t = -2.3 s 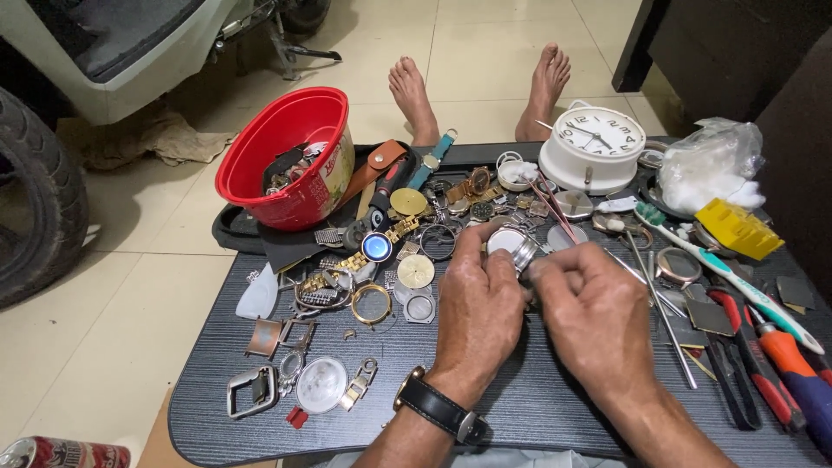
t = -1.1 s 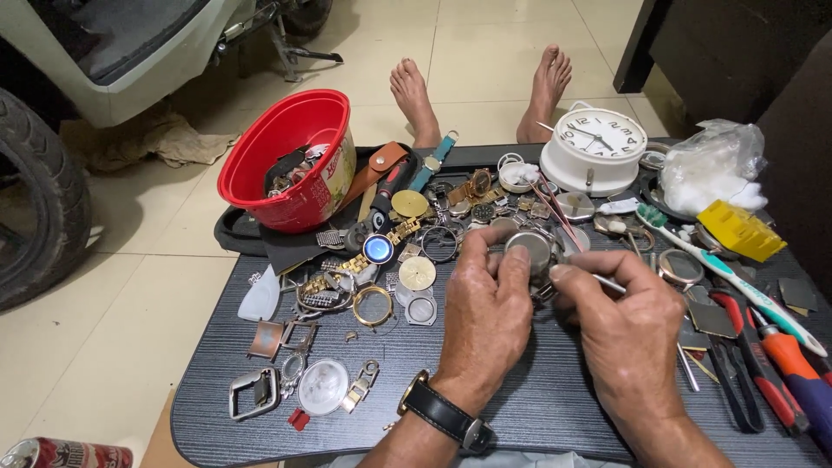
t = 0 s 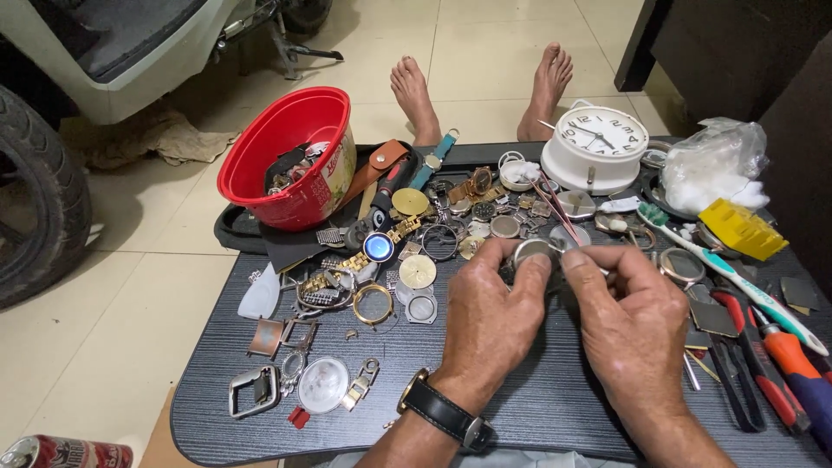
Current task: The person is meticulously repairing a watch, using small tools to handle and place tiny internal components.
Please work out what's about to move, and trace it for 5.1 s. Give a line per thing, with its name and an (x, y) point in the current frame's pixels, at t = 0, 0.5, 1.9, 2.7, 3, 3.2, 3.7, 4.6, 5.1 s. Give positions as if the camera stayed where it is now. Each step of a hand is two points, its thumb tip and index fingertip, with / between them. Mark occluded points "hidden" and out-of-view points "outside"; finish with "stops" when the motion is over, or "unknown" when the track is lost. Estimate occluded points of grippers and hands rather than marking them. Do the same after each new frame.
silver metal wristwatch: (534, 257) (530, 260) (543, 265) stops
left hand: (538, 265)/(535, 254) (534, 261)/(531, 262) (546, 266)/(543, 273) (538, 272)/(537, 281) (541, 276)/(543, 281) (539, 277)/(540, 281) (545, 277)/(545, 277) (548, 276)/(548, 279) (549, 283)/(553, 275)

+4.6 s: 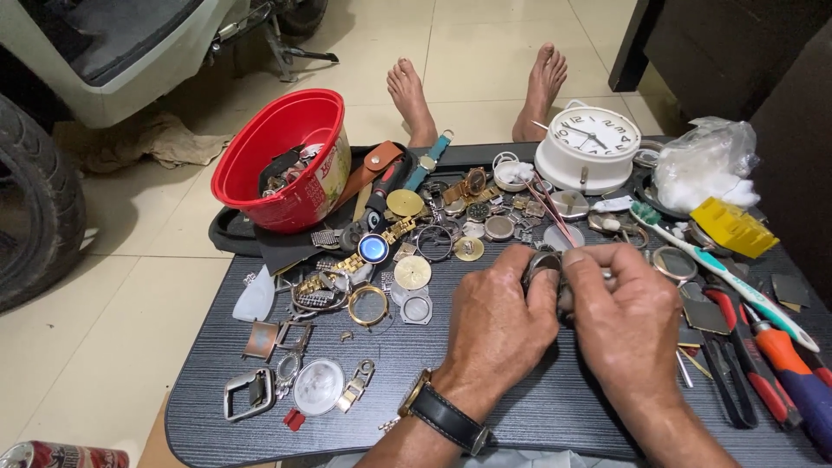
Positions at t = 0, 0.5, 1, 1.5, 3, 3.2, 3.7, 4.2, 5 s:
silver metal wristwatch: (543, 269) (539, 269) (537, 275) (536, 275) (531, 263) (532, 263) (529, 260) (536, 265) (537, 268)
left hand: (543, 275)/(543, 278) (544, 281)/(548, 273) (550, 283)/(552, 277) (543, 286)/(549, 278) (526, 265)/(522, 248) (528, 261)/(530, 266) (524, 256)/(530, 266) (532, 264)/(540, 271) (531, 264)/(533, 280)
right hand: (574, 261)/(571, 263) (559, 272)/(561, 272) (562, 270)/(561, 270) (563, 269)/(562, 275) (573, 264)/(570, 271) (572, 265)/(569, 271) (568, 259)/(559, 276) (567, 259)/(567, 269) (567, 263)/(567, 275)

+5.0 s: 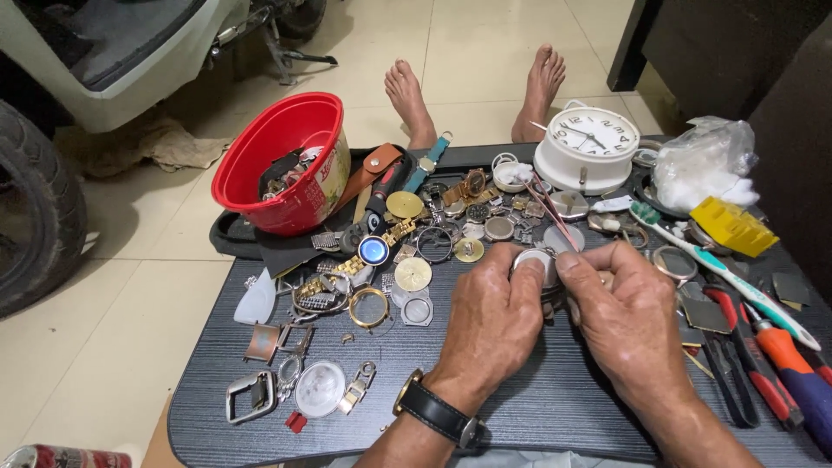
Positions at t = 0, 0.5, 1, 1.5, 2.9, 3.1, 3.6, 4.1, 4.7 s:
left hand: (528, 266)/(531, 281) (533, 259)/(540, 273) (534, 269)/(541, 268) (537, 266)/(542, 263) (543, 268)/(553, 263) (541, 261)/(546, 258) (531, 260)/(535, 243) (534, 268)/(541, 236) (532, 271)/(527, 223)
right hand: (565, 264)/(566, 276) (575, 259)/(568, 266) (568, 265)/(567, 278) (571, 267)/(576, 279) (580, 253)/(577, 266) (583, 252)/(583, 256) (573, 265)/(571, 272) (571, 265)/(570, 276) (559, 267)/(561, 279)

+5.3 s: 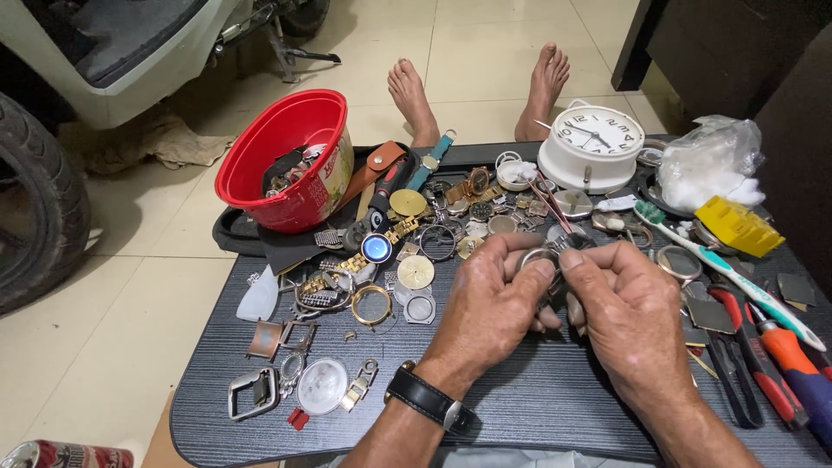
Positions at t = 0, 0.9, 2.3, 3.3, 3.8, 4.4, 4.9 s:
silver metal wristwatch: (542, 265) (543, 260) (539, 259) (527, 255) (527, 253) (532, 256) (531, 258)
left hand: (546, 272)/(541, 245) (548, 265)/(547, 256) (547, 260)/(545, 254) (528, 251)/(525, 244) (527, 247)/(522, 235) (536, 251)/(533, 250) (532, 253)/(526, 248)

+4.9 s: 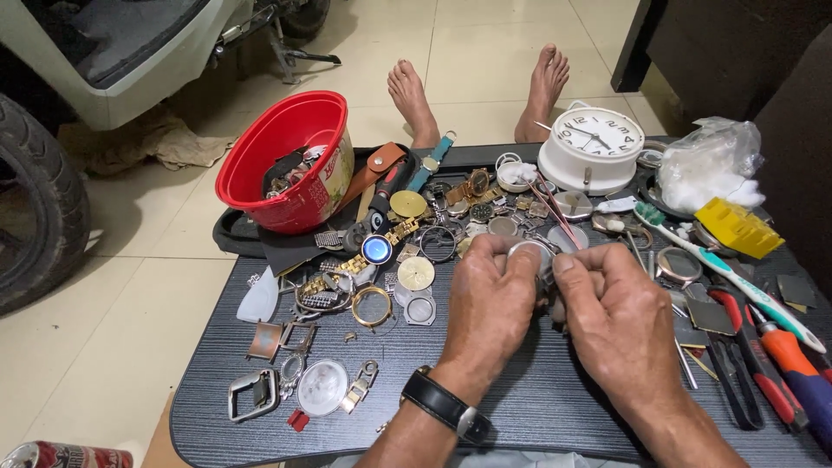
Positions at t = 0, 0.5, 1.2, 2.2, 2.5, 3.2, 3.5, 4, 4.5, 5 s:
left hand: (531, 254)/(525, 249) (523, 258)/(512, 248) (526, 258)/(511, 246) (529, 259)/(514, 245) (530, 261)/(518, 251) (525, 258)/(511, 245) (526, 257)/(513, 246) (530, 260)/(521, 249) (521, 254)/(509, 237) (528, 253)/(523, 246)

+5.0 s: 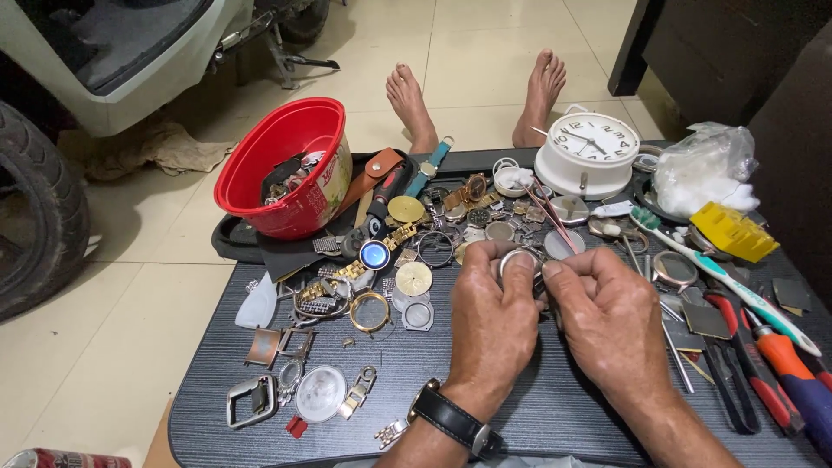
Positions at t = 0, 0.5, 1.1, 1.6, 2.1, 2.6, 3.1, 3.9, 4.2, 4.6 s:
silver metal wristwatch: (521, 266) (520, 264) (526, 272) (508, 261) (524, 261) (526, 265) (534, 270) (524, 264) (544, 272) (553, 279)
left hand: (525, 260)/(520, 252) (527, 257)/(525, 245) (530, 265)/(514, 244) (512, 254)/(499, 233) (521, 288)/(524, 224) (537, 283)/(526, 225) (541, 277)/(523, 229) (532, 266)/(518, 222) (537, 265)/(542, 232) (543, 272)/(556, 247)
right hand: (555, 274)/(555, 287) (555, 273)/(553, 284) (555, 272)/(554, 281) (552, 282)/(552, 292) (577, 274)/(566, 255) (571, 264)/(569, 268) (570, 267)/(569, 274) (577, 259)/(574, 268) (573, 264)/(571, 253) (564, 266)/(569, 241)

